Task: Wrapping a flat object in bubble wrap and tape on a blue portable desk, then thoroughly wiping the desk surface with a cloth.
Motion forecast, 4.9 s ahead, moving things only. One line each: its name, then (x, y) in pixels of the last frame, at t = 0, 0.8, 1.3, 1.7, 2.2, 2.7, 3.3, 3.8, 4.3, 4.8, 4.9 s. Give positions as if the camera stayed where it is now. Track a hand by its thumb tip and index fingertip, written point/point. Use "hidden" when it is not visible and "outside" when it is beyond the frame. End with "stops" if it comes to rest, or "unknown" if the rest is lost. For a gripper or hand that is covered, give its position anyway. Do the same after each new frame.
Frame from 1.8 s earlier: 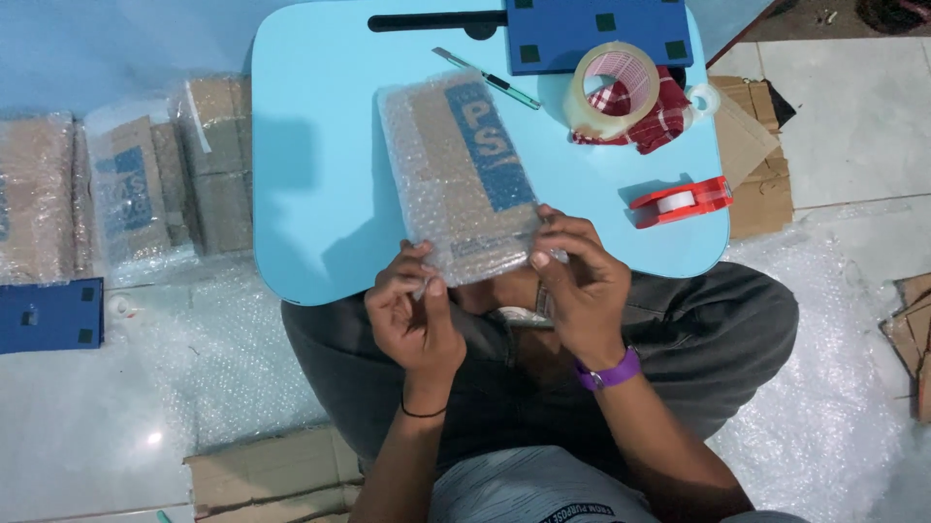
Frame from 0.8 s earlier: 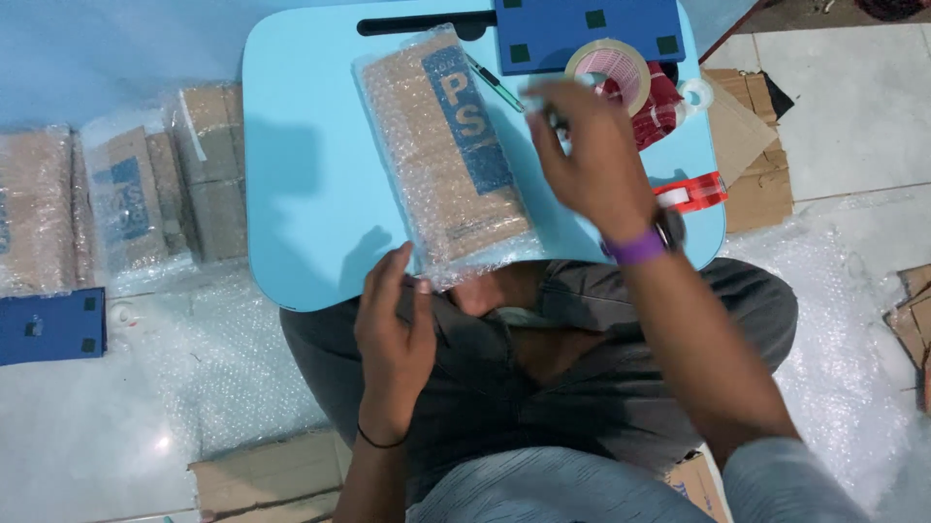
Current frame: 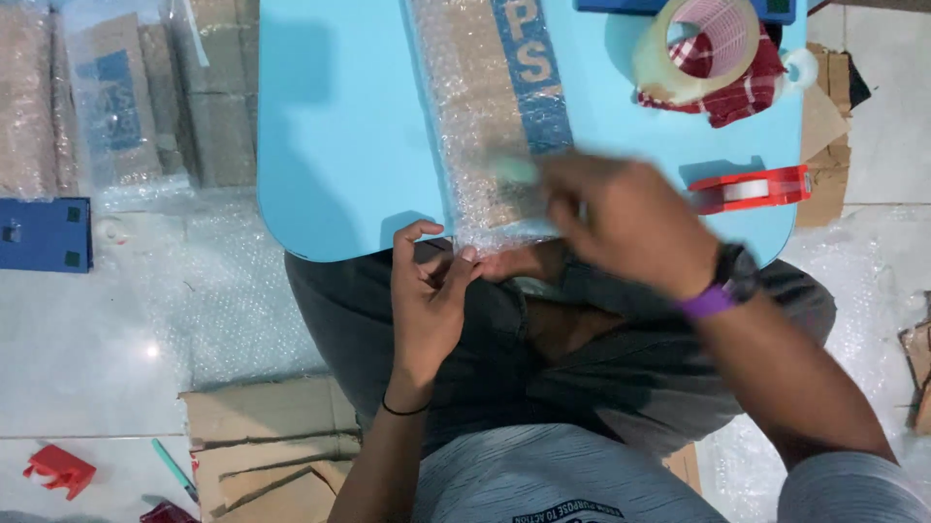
bubble-wrapped cardboard package with blue print: (492, 102) (462, 90) (462, 87) (458, 89) (458, 89) (458, 89) (458, 89) (458, 89) (461, 63) (463, 80) (464, 85)
mint green utility knife: (516, 170) (474, 177) (452, 173) (467, 162) (584, 153) (649, 235) (625, 253) (529, 279) (445, 237) (438, 195) (438, 195)
left hand: (466, 253)/(443, 229) (379, 193)/(394, 152) (404, 208)/(440, 160) (448, 213)/(411, 173) (430, 196)/(417, 171) (416, 212)/(407, 195) (397, 229)/(409, 212) (426, 212)/(427, 200) (434, 207)/(428, 187) (433, 205)/(427, 182) (436, 212)/(429, 185)
right hand: (563, 197)/(548, 178) (499, 182)/(491, 172) (495, 178)/(489, 178) (510, 168)/(491, 166) (599, 139)/(596, 130) (650, 154)/(636, 152) (628, 165)/(616, 161) (577, 184)/(563, 175) (504, 188)/(496, 186) (492, 184)/(497, 185) (505, 190)/(507, 186)

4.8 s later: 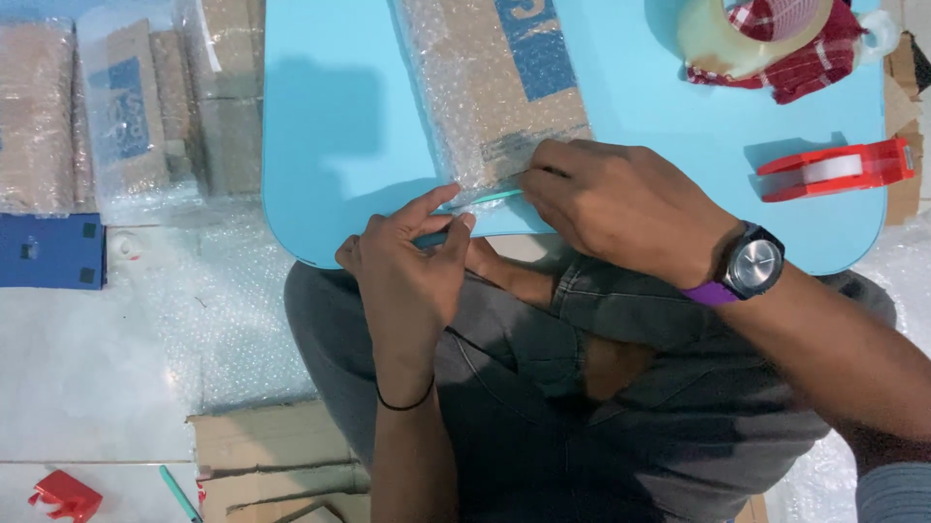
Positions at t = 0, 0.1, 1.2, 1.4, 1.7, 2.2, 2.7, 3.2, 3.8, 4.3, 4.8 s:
mint green utility knife: (502, 195) (503, 196) (540, 183) (561, 176) (576, 172) (620, 155) (646, 147) (673, 142) (599, 188) (502, 212) (559, 200)
left hand: (468, 218)/(460, 194) (472, 226)/(462, 197) (470, 233)/(463, 203) (470, 234)/(463, 203) (470, 233)/(460, 198) (471, 234)/(460, 196) (473, 239)/(464, 200) (465, 250)/(463, 204) (468, 233)/(458, 206) (468, 234)/(460, 206) (457, 243)/(457, 204)
right hand: (534, 191)/(537, 193) (548, 198)/(551, 193) (583, 182)/(587, 168) (607, 176)/(601, 160) (625, 172)/(627, 162) (669, 150)/(675, 142) (697, 143)/(695, 130) (719, 141)/(718, 115) (661, 200)/(650, 193) (541, 215)/(537, 198) (603, 203)/(604, 188)

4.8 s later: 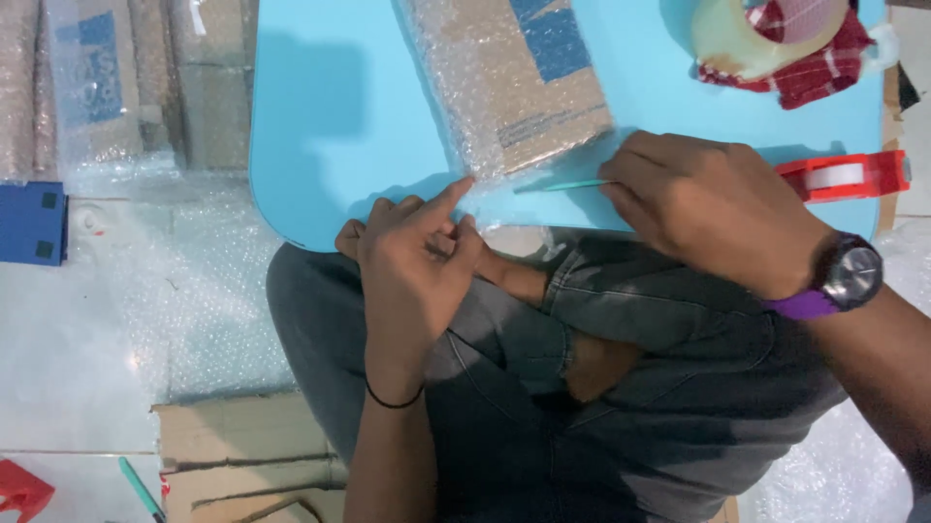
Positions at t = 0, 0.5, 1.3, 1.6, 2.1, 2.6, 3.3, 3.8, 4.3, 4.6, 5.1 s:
bubble-wrapped cardboard package with blue print: (506, 76) (502, 36) (502, 36) (502, 36) (502, 36) (507, 51) (501, 146) (504, 124) (428, 181) (523, 286) (567, 203)
mint green utility knife: (576, 185) (674, 108) (626, 62) stops
small strip of bubble wrap: (502, 208) (463, 238) (694, 338) hidden hidden hidden hidden hidden hidden hidden hidden
left hand: (470, 225)/(472, 183) (433, 230)/(434, 226) (728, 459)/(700, 361) (728, 464)/(702, 341) (623, 241)/(626, 127) (547, 203)/(559, 134) (590, 195)/(554, 107) (537, 265)/(585, 209) (289, 324)/(312, 260) (476, 433)/(423, 360) (519, 176)/(511, 93)
right hand: (622, 190)/(624, 174) (702, 133)/(712, 76) (744, 286)/(648, 256) (676, 308)/(598, 293) (630, 293)/(615, 319) (656, 287)/(637, 274) (621, 264)/(622, 266) (636, 284)/(646, 255) (652, 339)/(574, 272) (597, 300)/(591, 248) (650, 196)/(643, 168)

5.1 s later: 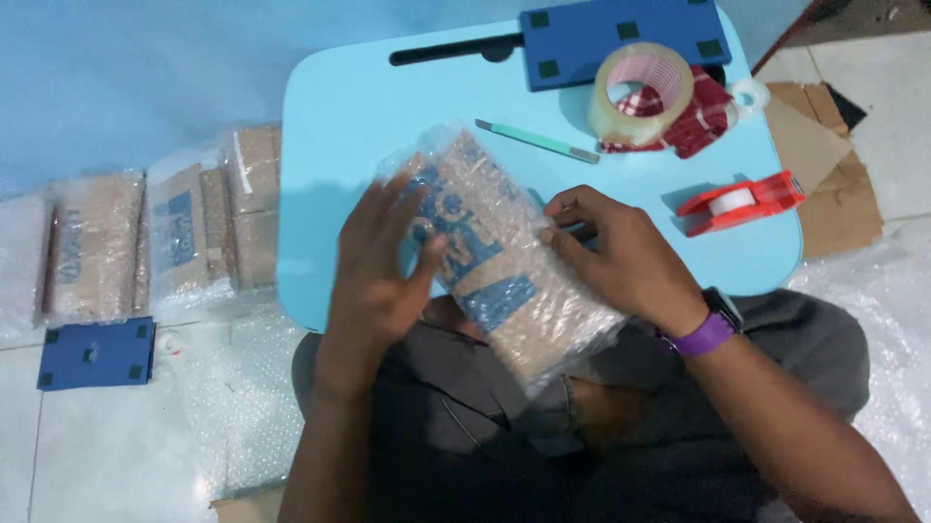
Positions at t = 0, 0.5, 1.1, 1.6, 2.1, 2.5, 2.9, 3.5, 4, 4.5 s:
bubble-wrapped cardboard package with blue print: (502, 259) (469, 221) (462, 233) (473, 242) (500, 328) (513, 268) (470, 256) (481, 244) (473, 239) (405, 238)
left hand: (443, 246)/(424, 193) (446, 197)/(390, 160) (501, 264)/(449, 214) (515, 251)/(485, 189) (460, 304)/(448, 293) (486, 386)/(464, 334) (437, 277)/(457, 261) (480, 300)/(466, 236) (505, 222)/(473, 152) (434, 189)/(362, 144)
right hand: (554, 241)/(553, 221) (539, 252)/(533, 191) (560, 293)/(527, 238) (588, 361)/(589, 315) (538, 366)/(537, 316) (599, 340)/(594, 279) (555, 223)/(520, 198) (546, 261)/(530, 229) (548, 284)/(542, 249) (630, 182)/(627, 145)

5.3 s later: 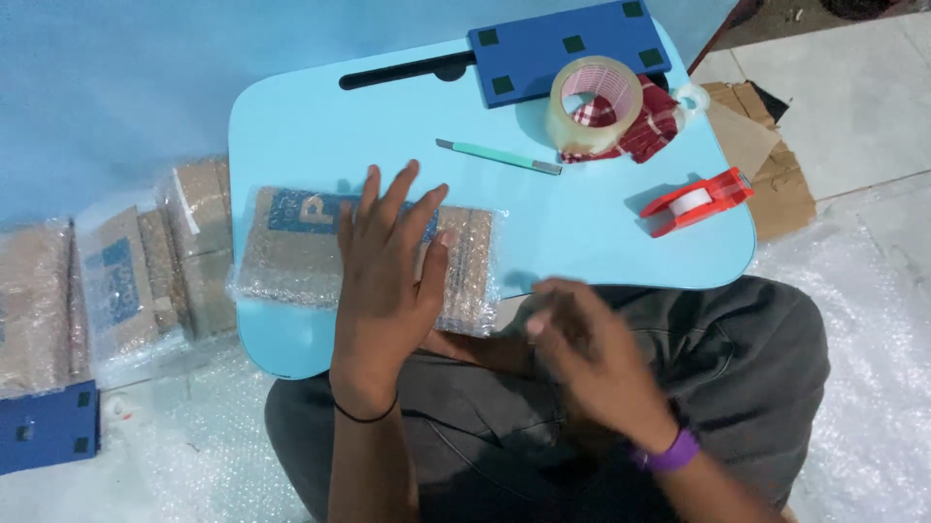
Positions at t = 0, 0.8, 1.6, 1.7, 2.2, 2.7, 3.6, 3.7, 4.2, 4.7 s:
bubble-wrapped cardboard package with blue print: (370, 259) (434, 261) (409, 263) (410, 263) (441, 241) (441, 260) (443, 264) (441, 265) (452, 276) (452, 276)
left hand: (447, 243)/(445, 194) (505, 285)/(514, 249) (512, 337)/(512, 301) (526, 327)/(527, 291) (417, 248)/(403, 201) (404, 286)/(386, 237) (429, 293)/(404, 244) (423, 292)/(404, 249) (346, 414)/(339, 394) (507, 410)/(502, 385)
right hand: (532, 330)/(531, 292) (519, 340)/(512, 303) (583, 279)/(554, 248) (579, 286)/(562, 259) (460, 288)/(466, 223) (485, 290)/(471, 230) (484, 278)/(478, 215) (483, 277)/(478, 216) (557, 376)/(539, 363) (519, 389)/(511, 384)

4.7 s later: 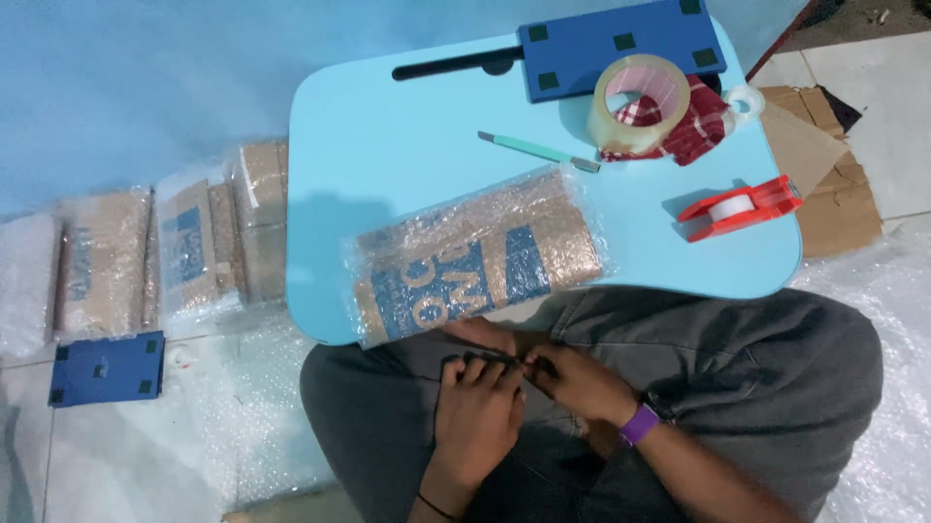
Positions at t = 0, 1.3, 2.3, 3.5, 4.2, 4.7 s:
bubble-wrapped cardboard package with blue print: (474, 254) (499, 292) (508, 317) (270, 212) (268, 196) (268, 196)
left hand: (521, 395)/(519, 370) (461, 272)/(452, 239) (406, 344)/(407, 297) (233, 281)/(205, 269) (433, 294)/(416, 246) (519, 270)/(486, 198)
right hand: (536, 377)/(528, 372) (532, 323)/(521, 355) (561, 320)/(551, 263) (307, 191)/(327, 173) (514, 264)/(505, 213) (580, 302)/(579, 225)

